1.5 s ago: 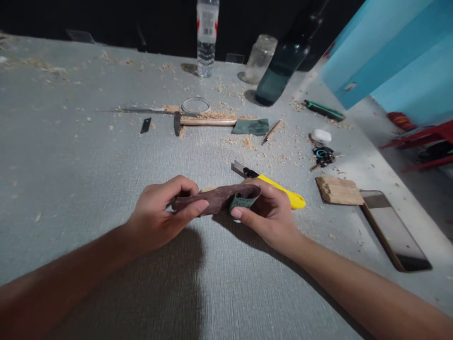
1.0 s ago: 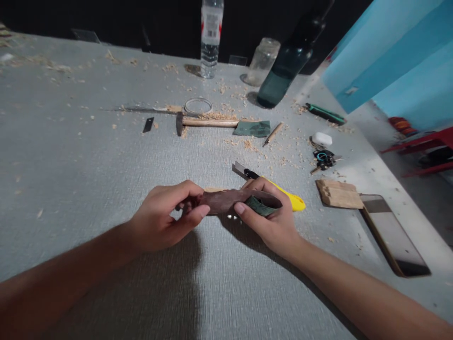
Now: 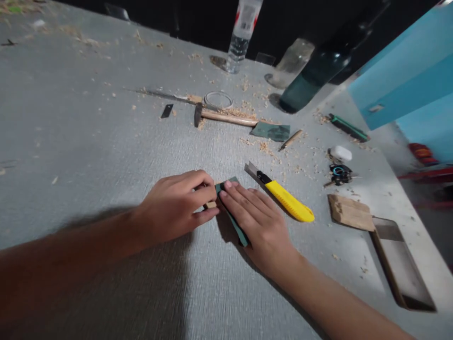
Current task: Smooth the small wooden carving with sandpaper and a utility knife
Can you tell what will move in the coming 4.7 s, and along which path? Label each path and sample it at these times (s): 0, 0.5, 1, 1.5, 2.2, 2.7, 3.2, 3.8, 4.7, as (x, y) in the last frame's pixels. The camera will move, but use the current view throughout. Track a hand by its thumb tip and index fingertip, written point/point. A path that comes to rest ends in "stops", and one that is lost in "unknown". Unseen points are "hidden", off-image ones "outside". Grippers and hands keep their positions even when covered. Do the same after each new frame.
folded green and brown sandpaper: (232, 210) (235, 207) (235, 206) (231, 208) (235, 204) (247, 200) (242, 204) (247, 199) (238, 209)
small wooden carving: (211, 201) (212, 196) (214, 197) (211, 195) (214, 196) (219, 190) (219, 189) (222, 187) (216, 188)
left hand: (213, 204)/(209, 203) (215, 203)/(207, 203) (215, 204)/(209, 204) (216, 203)/(210, 205) (219, 203)/(207, 205) (215, 196)/(212, 196) (217, 196)/(217, 194) (216, 193)/(218, 191) (214, 191)/(219, 191)
right hand: (236, 216)/(219, 192) (236, 217)/(217, 197) (237, 216)/(218, 195) (236, 214)/(217, 189) (237, 214)/(215, 196) (254, 206)/(235, 181) (247, 214)/(230, 186) (249, 212)/(232, 184) (246, 219)/(227, 195)

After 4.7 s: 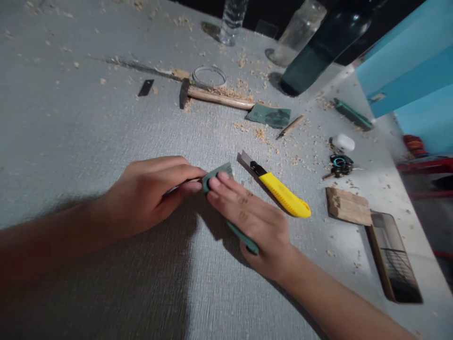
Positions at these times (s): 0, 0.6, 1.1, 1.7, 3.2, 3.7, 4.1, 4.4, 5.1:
folded green and brown sandpaper: (226, 206) (237, 197) (232, 194) (235, 198) (235, 200) (223, 216) (236, 200) stops
small wooden carving: (200, 181) (208, 183) (207, 192) (208, 181) (204, 182) (192, 188) (203, 184) (205, 184) (209, 190)
left hand: (199, 184)/(207, 184) (202, 188)/(209, 188) (204, 204)/(202, 193) (200, 192)/(209, 183) (199, 192)/(201, 193) (198, 193)/(199, 196) (196, 193)/(196, 198) (196, 192)/(194, 199) (200, 197)/(207, 195)
right hand: (237, 217)/(211, 191) (243, 205)/(221, 175) (238, 205)/(214, 174) (242, 211)/(221, 175) (237, 213)/(218, 183) (230, 220)/(211, 193) (238, 215)/(218, 189) (239, 214)/(220, 186) (244, 214)/(220, 186)

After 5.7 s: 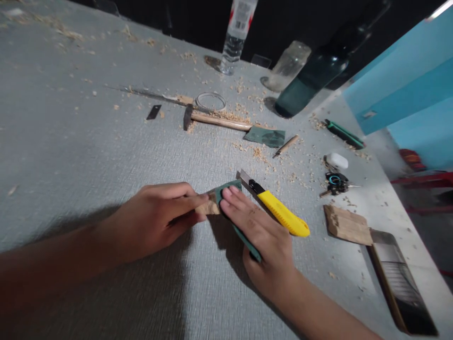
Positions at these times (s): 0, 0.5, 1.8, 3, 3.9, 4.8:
folded green and brown sandpaper: (236, 220) (235, 217) (236, 221) (231, 231) (229, 228) (226, 249)
small wooden carving: (208, 206) (210, 205) (210, 209) (203, 210) (204, 218) hidden
left hand: (200, 213)/(205, 214) (201, 213)/(207, 212) (201, 215)/(210, 209) (197, 217)/(190, 224) (198, 223)/(189, 228) (199, 226)/(217, 209)
right hand: (244, 230)/(220, 206) (244, 227)/(222, 202) (246, 228)/(220, 202) (237, 242)/(216, 216) (236, 238)/(213, 216) (226, 258)/(206, 244)

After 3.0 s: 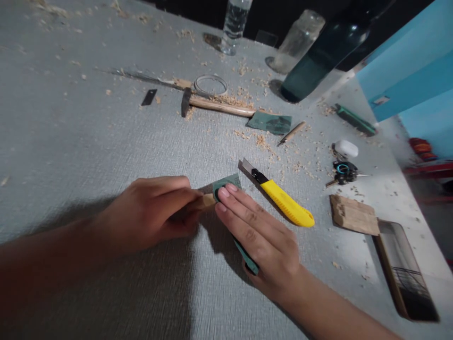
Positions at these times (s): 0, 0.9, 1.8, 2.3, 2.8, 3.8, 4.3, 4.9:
folded green and brown sandpaper: (232, 221) (231, 219) (228, 240) (229, 238) (226, 234) (229, 224) (232, 220) (223, 232)
small wooden carving: (203, 200) (205, 209) hidden hidden hidden (201, 205) (200, 205) (193, 214)
left hand: (197, 208)/(190, 214) (198, 213)/(189, 218) (199, 216)/(217, 198) (197, 215)/(214, 202) (197, 215)/(213, 200) (195, 212)/(186, 228) (201, 205)/(188, 210) (190, 207)/(183, 218)
right hand: (239, 233)/(216, 206) (238, 228)/(213, 206) (227, 248)/(207, 235) (237, 242)/(216, 230) (240, 242)/(218, 220) (242, 229)/(221, 202) (242, 225)/(223, 197) (237, 230)/(217, 201)

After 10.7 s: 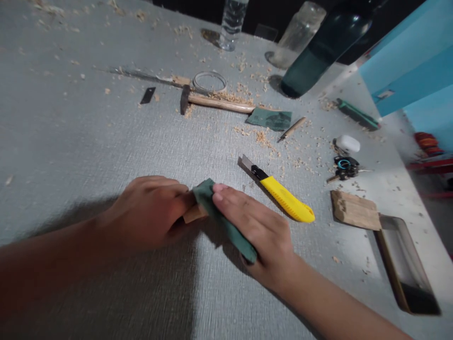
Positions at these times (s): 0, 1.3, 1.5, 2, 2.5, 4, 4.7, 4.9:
folded green and brown sandpaper: (224, 222) (226, 219) (221, 230) (224, 229) (230, 213) (224, 226) (227, 214) (223, 228)
right hand: (234, 232)/(213, 203) (235, 231)/(214, 202) (232, 234)/(211, 208) (235, 230)/(213, 204) (238, 225)/(216, 199) (234, 229)/(214, 199) (236, 223)/(215, 193) (234, 228)/(212, 199)

